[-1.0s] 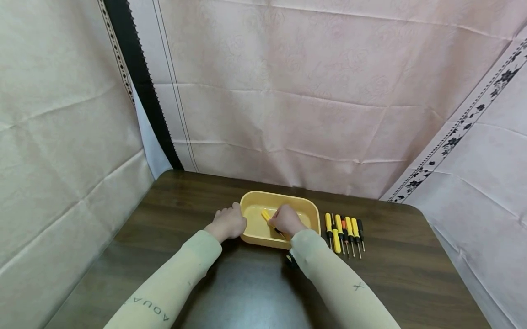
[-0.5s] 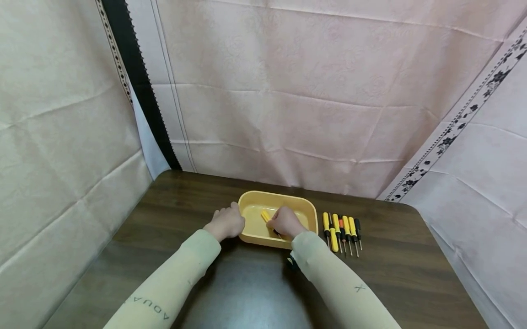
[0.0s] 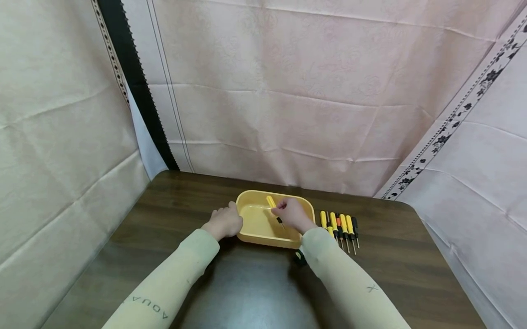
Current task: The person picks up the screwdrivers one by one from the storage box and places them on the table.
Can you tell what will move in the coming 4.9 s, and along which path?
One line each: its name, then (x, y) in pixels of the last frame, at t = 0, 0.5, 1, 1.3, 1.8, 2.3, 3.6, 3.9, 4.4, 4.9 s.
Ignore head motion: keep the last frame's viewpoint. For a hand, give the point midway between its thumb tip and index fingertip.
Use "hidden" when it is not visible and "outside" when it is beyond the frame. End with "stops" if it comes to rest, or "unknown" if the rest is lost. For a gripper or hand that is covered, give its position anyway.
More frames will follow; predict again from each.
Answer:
yellow-handled screwdriver: (276, 212) (285, 204) (299, 201) (310, 201) (335, 206) (357, 218) (363, 234) stops
right hand: (273, 212) (281, 202) (295, 198) (306, 198) (332, 202) (354, 214) (360, 233) stops

